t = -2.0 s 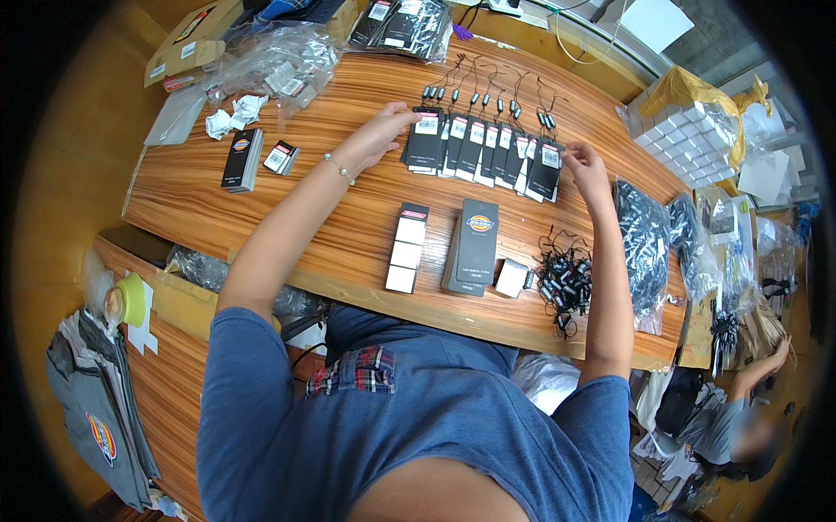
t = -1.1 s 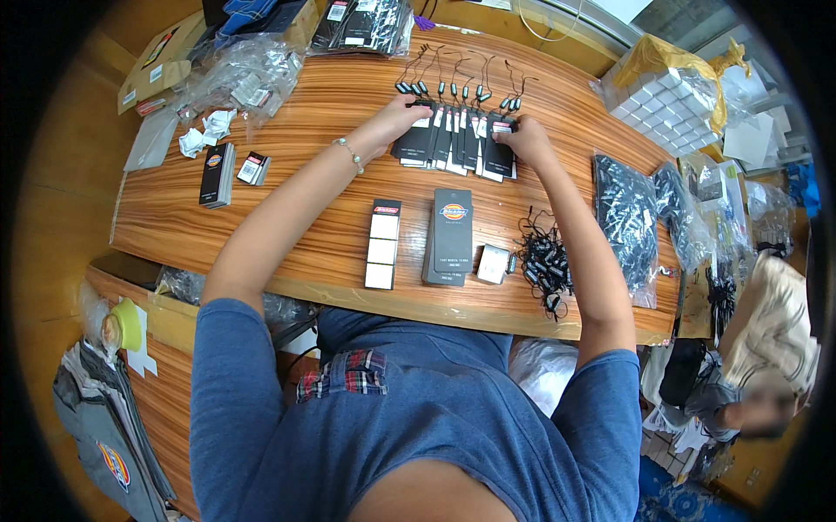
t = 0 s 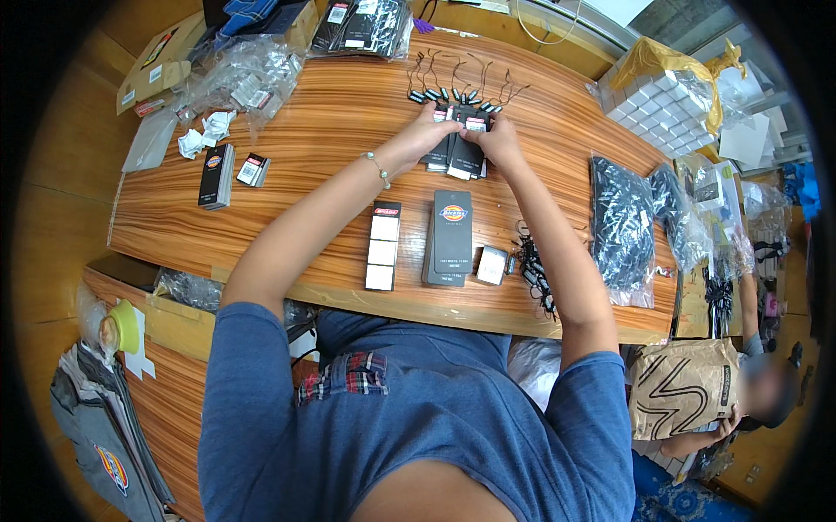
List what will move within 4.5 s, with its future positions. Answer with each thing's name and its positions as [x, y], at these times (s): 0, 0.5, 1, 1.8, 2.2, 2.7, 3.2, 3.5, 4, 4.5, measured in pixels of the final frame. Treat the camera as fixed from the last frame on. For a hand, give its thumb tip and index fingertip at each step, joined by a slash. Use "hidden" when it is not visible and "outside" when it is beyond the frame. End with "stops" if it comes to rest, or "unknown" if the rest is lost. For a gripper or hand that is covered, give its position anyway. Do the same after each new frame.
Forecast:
black Dickies logo tag: [452, 232] [452, 232] [452, 232] [452, 232] [452, 232] [452, 232] [454, 226] [450, 239] [446, 247] [462, 265]
left hand: [463, 123]/[436, 106] [454, 120]/[421, 102] [451, 77]/[449, 82] [450, 77]/[440, 72] [457, 107]/[436, 101] [447, 184]/[430, 135] [455, 241]/[446, 184] [446, 222]/[444, 194] [449, 232]/[451, 199] [464, 257]/[470, 223]
right hand: [461, 135]/[485, 123] [487, 117]/[501, 123] [494, 83]/[490, 92] [500, 89]/[497, 91] [483, 122]/[484, 114] [523, 200]/[523, 179] [495, 271]/[507, 244] [511, 267]/[512, 258] stops

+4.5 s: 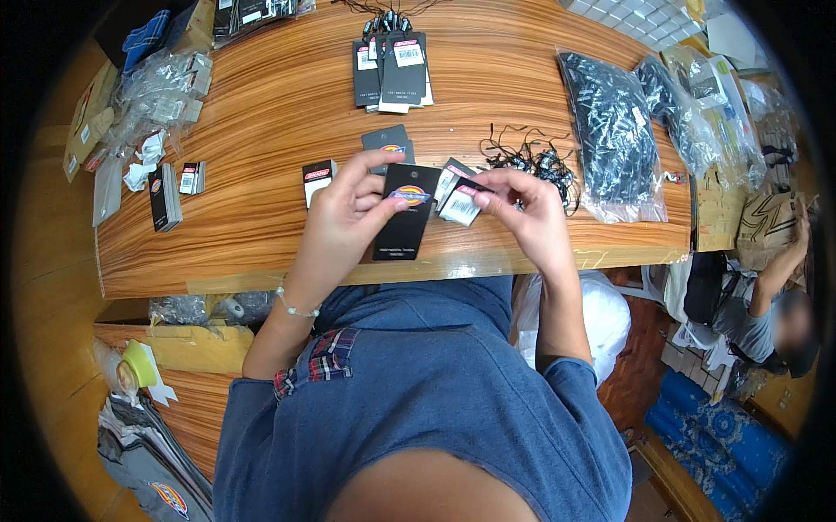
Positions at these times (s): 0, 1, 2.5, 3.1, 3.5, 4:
black Dickies logo tag: [406, 211] [432, 231] [478, 223] [473, 164] [481, 169] [488, 166]
small barcode label: [462, 202] [434, 212] [488, 205] [475, 158] [481, 161] [488, 168]
black string with plastic seal: hidden [553, 166] [647, 158] [504, 164] stops
left hand: [406, 202]/[404, 160] [426, 214]/[432, 175] [476, 208]/[491, 169] [464, 165]/[466, 119] [467, 170]/[472, 132] [480, 178]/[489, 148]
right hand: [476, 201]/[477, 183] [559, 160]/[565, 162] [664, 157]/[652, 145] [507, 178]/[512, 176] [504, 173]/[511, 175] [513, 177]/[521, 181]

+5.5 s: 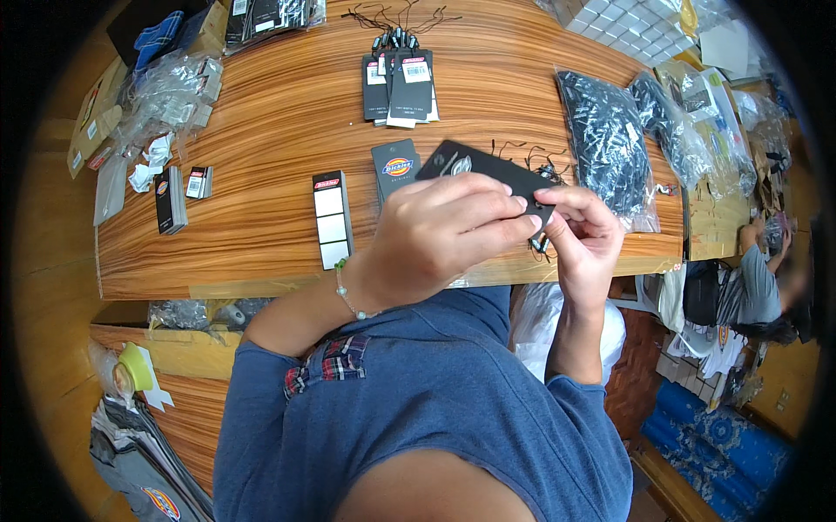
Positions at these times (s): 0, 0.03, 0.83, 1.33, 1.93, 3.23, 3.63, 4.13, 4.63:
black Dickies logo tag: [486, 176] [482, 167] [487, 263] [444, 272] [452, 255] hidden [488, 240] [503, 230] [499, 217]
black string with plastic seal: [546, 211] [545, 211] [491, 272] [476, 267] [457, 261] [494, 251] [497, 239] [511, 244] [512, 234]
narrow tag with white panels: [330, 219] [330, 219] [330, 219] [332, 220] [424, 226] [512, 218] [456, 174] [440, 150] [509, 183]
left hand: [504, 230]/[526, 219] [505, 230]/[527, 219] [475, 271]/[481, 237] [333, 208]/[320, 168] [432, 210]/[426, 189] [488, 227]/[511, 207] [494, 219]/[510, 199] [488, 212]/[502, 201] [505, 218]/[518, 197]
right hand: [539, 211]/[545, 182] [539, 212]/[543, 183] [618, 212]/[602, 204] [506, 225]/[501, 210] [481, 226]/[487, 222] [516, 213]/[531, 186] [535, 198]/[526, 175] [566, 169]/[554, 170] [593, 156]/[582, 154]

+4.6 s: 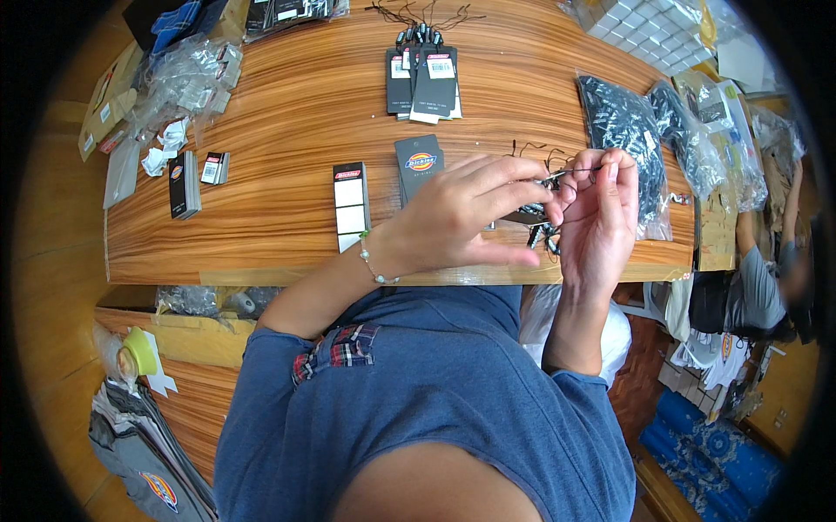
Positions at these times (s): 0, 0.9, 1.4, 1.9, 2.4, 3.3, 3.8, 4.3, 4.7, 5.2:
black Dickies logo tag: [522, 218] [505, 222] [481, 185] [491, 198] [491, 205] [483, 228] [525, 172] [405, 78] [405, 77] [398, 80]
small barcode label: hidden [503, 209] [486, 183] hidden hidden hidden hidden [410, 55] [405, 60] [394, 64]
black string with plastic seal: [534, 235] [518, 188] [499, 144] [515, 149] [514, 169] [514, 185] [590, 115] [418, 24] [412, 31] [401, 36]
narrow tag with white panels: [536, 185] [536, 194] hidden hidden hidden hidden hidden [396, 123] [401, 112] [403, 115]
left hand: [528, 219]/[542, 199] [511, 197]/[516, 170] [494, 149]/[491, 135] [508, 152]/[514, 121] [508, 166]/[520, 148] [513, 184]/[526, 179] [518, 174]/[514, 120] [409, 53]/[413, 36] [399, 58]/[399, 46] [391, 59]/[388, 51]
right hand: [616, 164]/[605, 161] [659, 173]/[654, 159] [597, 172]/[596, 153] [544, 178]/[557, 163] [538, 188]/[551, 180] [527, 197]/[539, 186] [587, 128]/[555, 129] outside outside [397, 3]/[395, 7]

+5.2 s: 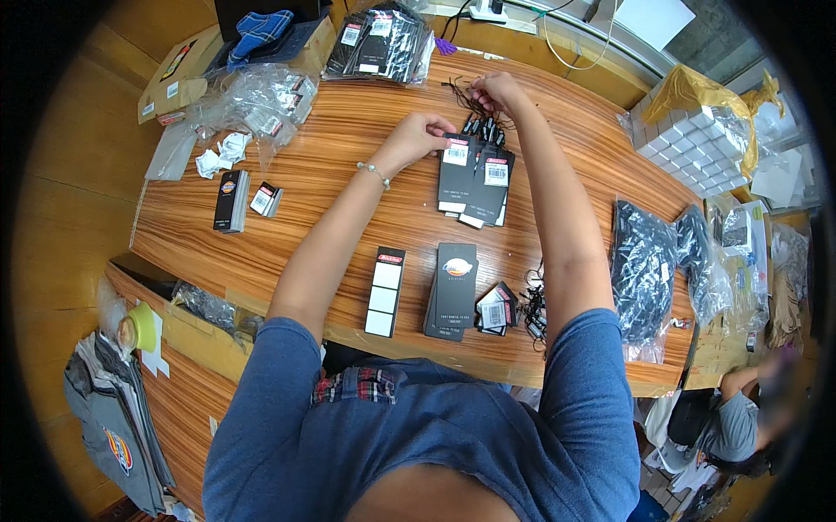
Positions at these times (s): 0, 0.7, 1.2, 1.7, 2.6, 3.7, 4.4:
black Dickies logo tag: [456, 286] [456, 286] [456, 286] [457, 281] [467, 335] [530, 341] [530, 349]
small barcode label: [495, 308] [495, 308] [495, 308] [501, 309] [472, 325] [542, 341] [544, 349]
black string with plastic seal: hidden hidden hidden hidden hidden [593, 305] [619, 317]
left hand: [454, 146]/[453, 135] [448, 142]/[447, 134] [452, 242]/[450, 188] [454, 279]/[445, 233] [461, 316]/[467, 296] [548, 329]/[556, 323] [551, 341]/[557, 332]
right hand: [473, 83]/[469, 87] [534, 170]/[540, 161] [542, 310]/[547, 295] [501, 315]/[525, 310] [548, 305]/[562, 294] [599, 311]/[606, 294] [660, 331]/[656, 317]

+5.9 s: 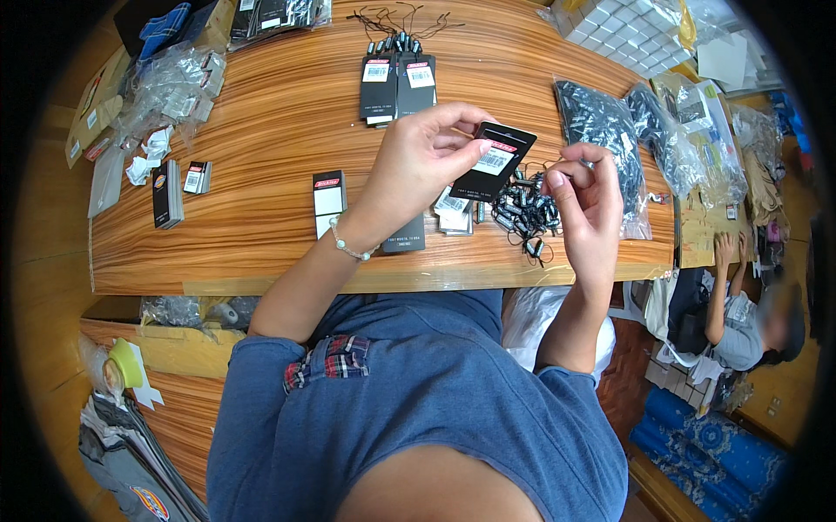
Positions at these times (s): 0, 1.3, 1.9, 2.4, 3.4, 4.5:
black Dickies logo tag: [492, 163] [492, 168] [494, 173] [503, 155] [513, 147] hidden
black string with plastic seal: [555, 163] [517, 155] [518, 156] [517, 155] [521, 149] [590, 159]
left hand: [488, 146]/[492, 126] [492, 156]/[497, 135] [495, 158]/[499, 143] [498, 162]/[507, 145] [509, 162]/[514, 145] [503, 174]/[518, 162]
right hand: [551, 172]/[553, 156] [522, 160]/[527, 150] [521, 158]/[532, 151] [522, 158]/[527, 144] [523, 151]/[536, 126] [651, 154]/[645, 144]

